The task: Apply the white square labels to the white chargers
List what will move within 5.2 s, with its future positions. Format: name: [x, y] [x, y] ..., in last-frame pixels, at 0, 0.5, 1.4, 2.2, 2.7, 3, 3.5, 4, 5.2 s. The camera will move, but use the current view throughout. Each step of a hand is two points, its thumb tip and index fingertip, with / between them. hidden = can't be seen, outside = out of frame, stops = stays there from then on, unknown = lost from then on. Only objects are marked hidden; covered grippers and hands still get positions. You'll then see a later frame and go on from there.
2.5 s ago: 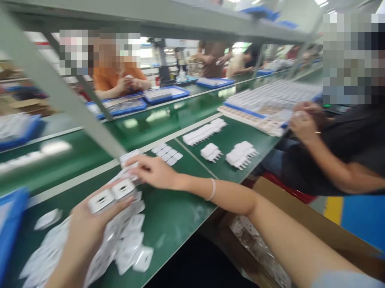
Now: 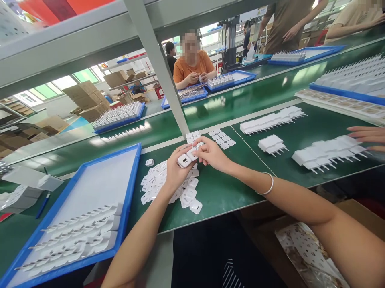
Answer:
pair of white chargers: [188, 158] [185, 157] [191, 159] [192, 164] [194, 165] [195, 165] [196, 166] [194, 161] [187, 159]
white square label: hidden hidden [196, 146] [188, 163] [189, 164] [191, 165] [192, 166] [190, 164] [182, 160]
left hand: [197, 160]/[195, 149] [196, 161]/[192, 149] [200, 165]/[197, 154] [203, 164]/[202, 163] [203, 164]/[204, 164] [202, 164]/[204, 160] [203, 164]/[205, 160] [202, 164]/[202, 153] [197, 165]/[195, 153]
right hand: [192, 153]/[194, 148] [191, 150]/[194, 147] [195, 144]/[197, 143] [189, 160]/[191, 160] [188, 162]/[192, 162] [191, 161]/[192, 161] [191, 162]/[194, 162] [194, 151]/[196, 146] [189, 149]/[188, 147]

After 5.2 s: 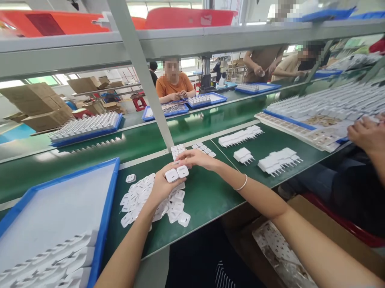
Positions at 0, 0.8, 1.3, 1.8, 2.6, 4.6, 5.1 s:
pair of white chargers: [177, 174] [176, 181] [148, 163] [86, 234] hidden hidden hidden
white square label: [171, 175] [170, 185] hidden hidden hidden hidden hidden
left hand: [187, 179]/[184, 167] [188, 187]/[184, 170] [188, 175]/[182, 161] [184, 174]/[186, 169] [165, 159]/[173, 163] unknown
right hand: [179, 164]/[177, 162] [183, 168]/[171, 176] [132, 181]/[142, 156] [97, 243]/[75, 238] [157, 181]/[155, 175] unknown

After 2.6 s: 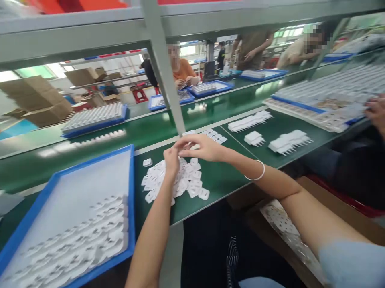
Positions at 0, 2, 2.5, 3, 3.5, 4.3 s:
pair of white chargers: [254, 138] hidden hidden [186, 153] [196, 158] [197, 157]
white square label: hidden hidden hidden [201, 135] [203, 148] [204, 147]

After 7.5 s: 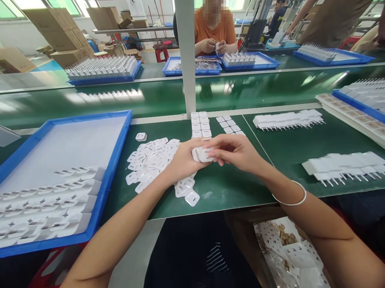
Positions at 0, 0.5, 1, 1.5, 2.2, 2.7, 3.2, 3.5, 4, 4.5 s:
pair of white chargers: [203, 154] [204, 156] [203, 157] [204, 159] [208, 159] [205, 154] [202, 148] [141, 140] hidden hidden
white square label: hidden hidden hidden hidden [216, 158] [213, 152] [209, 147] hidden hidden hidden
white square label: [205, 154] [205, 155] [205, 157] [205, 158] [205, 159] [201, 155] [197, 149] hidden hidden hidden
left hand: [217, 160]/[217, 158] [217, 160]/[218, 163] [214, 160]/[218, 164] [216, 161]/[217, 162] [218, 163]/[225, 152] [217, 163]/[221, 149] [209, 156]/[212, 142] [135, 152]/[146, 147] unknown
right hand: [208, 155]/[205, 152] [207, 157]/[204, 152] [206, 157]/[203, 156] [206, 160]/[207, 150] [208, 157]/[210, 138] [209, 158]/[204, 138] [217, 130]/[210, 122] [223, 131]/[221, 128] [211, 144]/[211, 144] [209, 148]/[208, 148]

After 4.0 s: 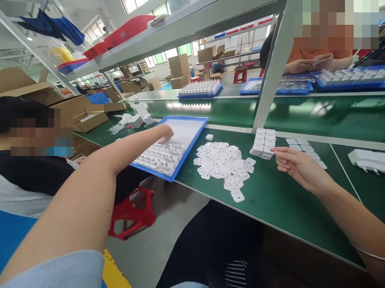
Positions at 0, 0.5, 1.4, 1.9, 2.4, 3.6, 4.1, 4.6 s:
pair of white chargers: [363, 158] [363, 158] [363, 158] [363, 158] [363, 158] [267, 139] [264, 152] [265, 159]
right hand: [273, 152]/[272, 152] [269, 155]/[268, 155] [265, 159]/[261, 160] [266, 155]/[264, 158] [335, 134]/[344, 126] [264, 152]/[282, 131] [290, 139]/[285, 134] [282, 141]/[279, 143]

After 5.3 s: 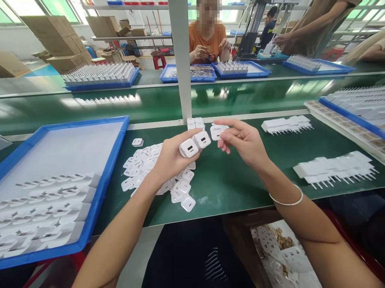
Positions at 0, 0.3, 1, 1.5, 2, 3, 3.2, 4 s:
pair of white chargers: [196, 144] [198, 147] [199, 150] [200, 150] [200, 150] [201, 152] [199, 149] [217, 186]
white square label: [219, 132] [209, 143] [208, 146] [207, 146] [208, 146] [207, 147] [205, 145] [227, 186]
left hand: [201, 151]/[204, 133] [200, 153]/[210, 136] [200, 156]/[212, 139] [200, 156]/[212, 138] [199, 156]/[212, 138] [204, 158]/[212, 142] [208, 156]/[210, 141] [225, 206]/[232, 180]
right hand: [219, 135]/[214, 127] [214, 145]/[206, 138] [211, 149]/[204, 141] [211, 148]/[204, 140] [210, 149]/[202, 139] [208, 150]/[209, 137] [207, 146]/[208, 136] [166, 156]/[167, 154]

